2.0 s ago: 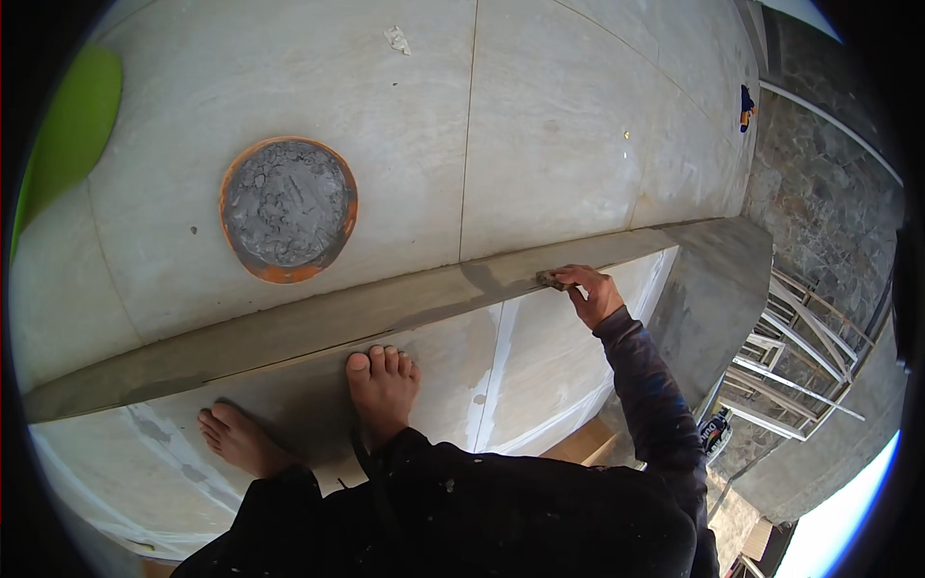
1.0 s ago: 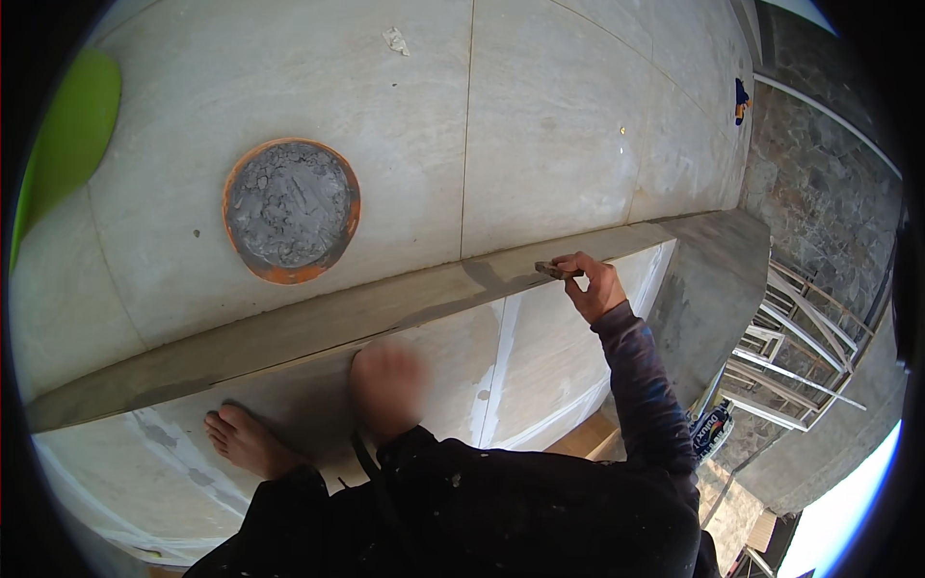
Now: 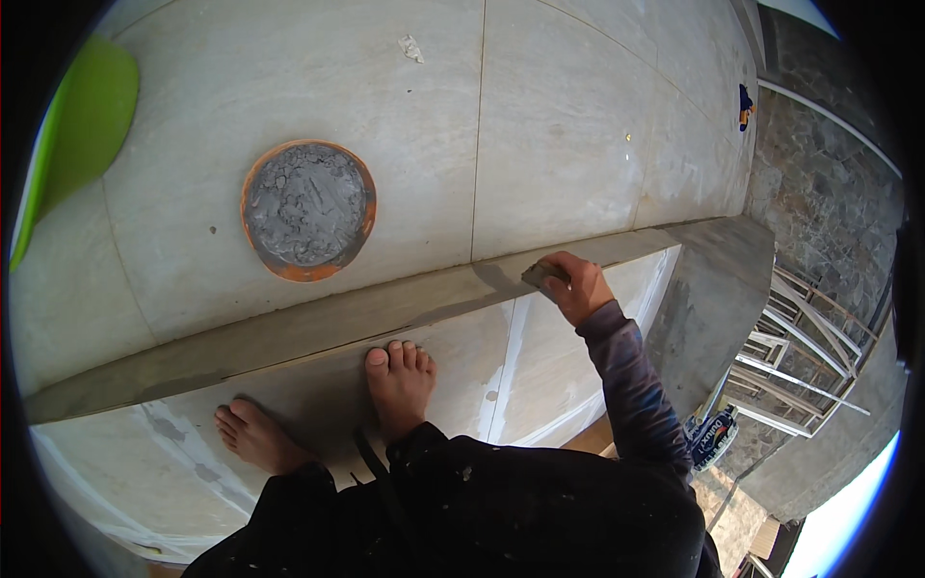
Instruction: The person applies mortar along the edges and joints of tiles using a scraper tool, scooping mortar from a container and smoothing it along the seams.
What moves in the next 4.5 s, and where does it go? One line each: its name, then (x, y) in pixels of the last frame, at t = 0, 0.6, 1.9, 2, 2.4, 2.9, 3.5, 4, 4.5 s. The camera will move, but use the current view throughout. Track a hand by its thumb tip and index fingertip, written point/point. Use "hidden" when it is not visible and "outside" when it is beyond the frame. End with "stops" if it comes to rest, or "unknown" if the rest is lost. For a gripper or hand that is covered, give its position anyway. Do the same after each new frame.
small flat scraper: (541, 276) (527, 276) (497, 236) (420, 229) (328, 232) (460, 231) (593, 272) (604, 251) (530, 278)
right hand: (550, 277)/(545, 264) (532, 280)/(532, 264) (514, 242)/(508, 222) (437, 240)/(426, 213) (346, 242)/(327, 231) (479, 239)/(471, 210) (599, 282)/(593, 273) (612, 252)/(610, 241) (538, 283)/(534, 282)

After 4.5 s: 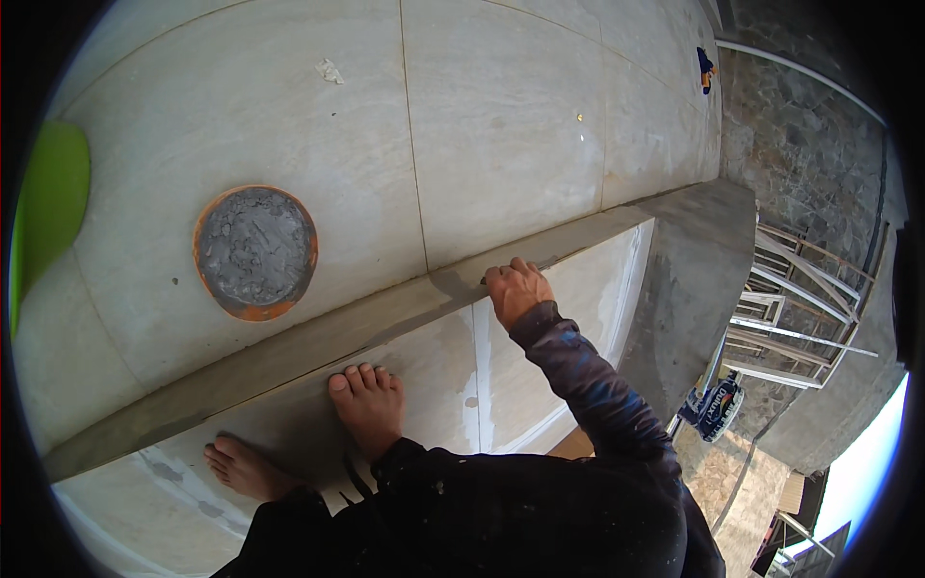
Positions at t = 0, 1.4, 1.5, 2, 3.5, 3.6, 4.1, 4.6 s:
orange bowl of gray mortar: (256, 253) (256, 253) (256, 253) (256, 253) (253, 250) (231, 257) (275, 180) (534, 25)
small flat scraper: (488, 280) (534, 247) (527, 253) (547, 234) (404, 285) (386, 280) (446, 297) (556, 143)
left hand: (231, 442)/(220, 441) (232, 437)/(225, 437) (230, 439)/(223, 439) (229, 447)/(219, 446) (209, 279)/(201, 271) (194, 287)/(187, 280) (189, 165)/(184, 154) outside
right hand: (497, 285)/(494, 284) (543, 247)/(538, 244) (532, 254)/(527, 251) (551, 236)/(547, 231) (414, 287)/(410, 266) (405, 287)/(402, 265) (456, 299)/(454, 278) (559, 151)/(558, 144)

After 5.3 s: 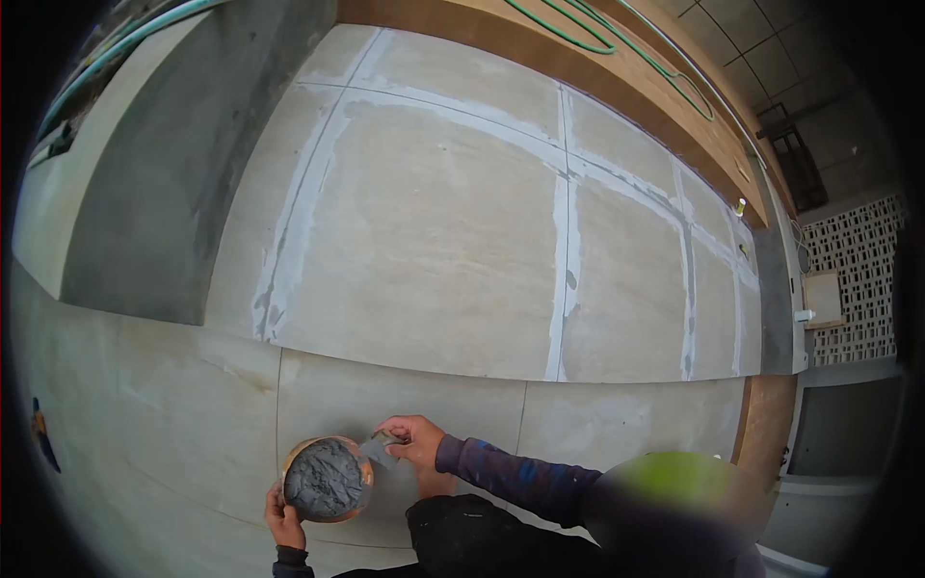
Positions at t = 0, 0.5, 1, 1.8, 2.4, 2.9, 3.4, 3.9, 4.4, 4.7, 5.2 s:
orange bowl of gray mortar: (327, 481) (382, 433) (480, 455) (500, 455) (530, 478) (543, 476) stops
small flat scraper: (382, 448) (419, 429) (574, 511) (489, 459) (583, 437) (604, 387) (612, 385) (592, 387) (611, 392) (580, 392) (608, 385)
left hand: (279, 495)/(273, 475) (337, 413)/(340, 405) (424, 438)/(431, 423) (441, 443)/(448, 430) (456, 457)/(462, 446) (494, 406)/(500, 403) (485, 402)/(491, 397) (459, 400)/(470, 378) (481, 407)/(488, 387) (477, 404)/(480, 386) (482, 407)/(482, 393)
right hand: (378, 451)/(366, 436) (420, 435)/(416, 413) (573, 513)/(573, 497) (494, 468)/(493, 459) (584, 439)/(589, 429) (592, 386)/(605, 390) (598, 392)/(612, 392) (578, 389)/(595, 391) (595, 397)/(609, 399) (573, 398)/(587, 395) (600, 386)/(610, 388)

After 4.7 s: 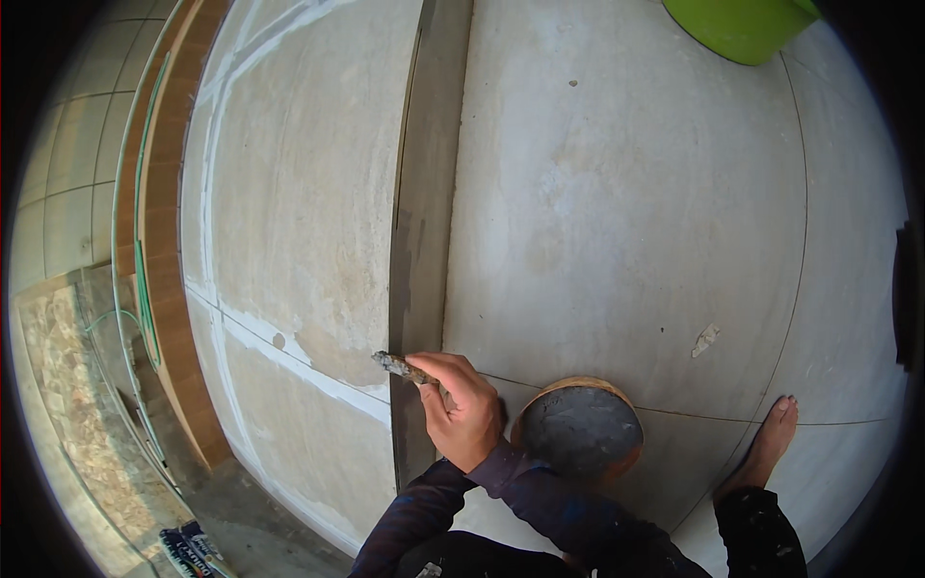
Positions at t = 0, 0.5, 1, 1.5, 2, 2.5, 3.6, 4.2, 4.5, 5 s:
small flat scraper: (403, 370) (401, 268) (418, 229) (427, 165) (459, 133) (428, 254) (410, 283) (396, 225) (454, 106) (437, 180)
right hand: (428, 361)/(418, 337) (405, 290)/(407, 264) (434, 249)/(430, 223) (416, 181)/(429, 160) (451, 158)/(455, 140) (429, 273)/(435, 252) (421, 284)/(424, 263) (393, 220)/(407, 205) (455, 117)/(463, 98) (436, 198)/(439, 169)

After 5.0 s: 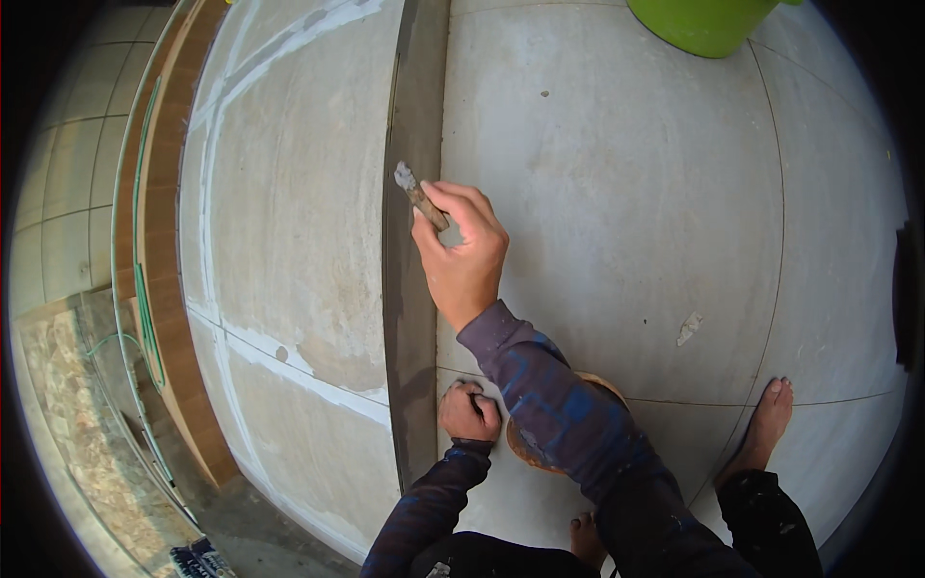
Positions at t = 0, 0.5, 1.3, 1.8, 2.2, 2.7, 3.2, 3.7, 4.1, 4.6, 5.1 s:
small flat scraper: (419, 197) (432, 192) (401, 254) (417, 188) (451, 189) (397, 215) (411, 192) (385, 184) (421, 106) (429, 116) (427, 129)
right hand: (420, 213)/(420, 186) (432, 213)/(429, 190) (421, 269)/(417, 256) (431, 208)/(420, 183) (450, 212)/(449, 186) (413, 219)/(406, 198) (430, 192)/(422, 169) (386, 200)/(389, 181) (428, 126)/(424, 104) (434, 125)/(436, 104) (436, 121)/(422, 115)

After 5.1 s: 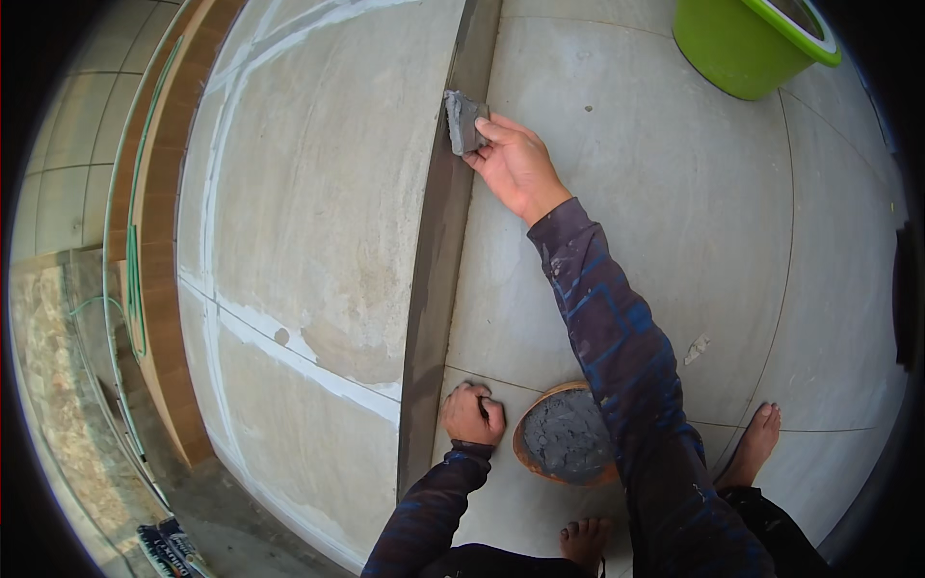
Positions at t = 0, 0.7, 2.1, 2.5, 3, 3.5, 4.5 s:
small flat scraper: (465, 123) (467, 115) (463, 117) (483, 131) (468, 156) (453, 161) (454, 187)
right hand: (477, 117)/(462, 108) (473, 133)/(471, 113) (466, 140)/(465, 113) (482, 155)/(482, 128) (474, 180)/(471, 151) (467, 178)/(455, 166) (460, 191)/(460, 175)

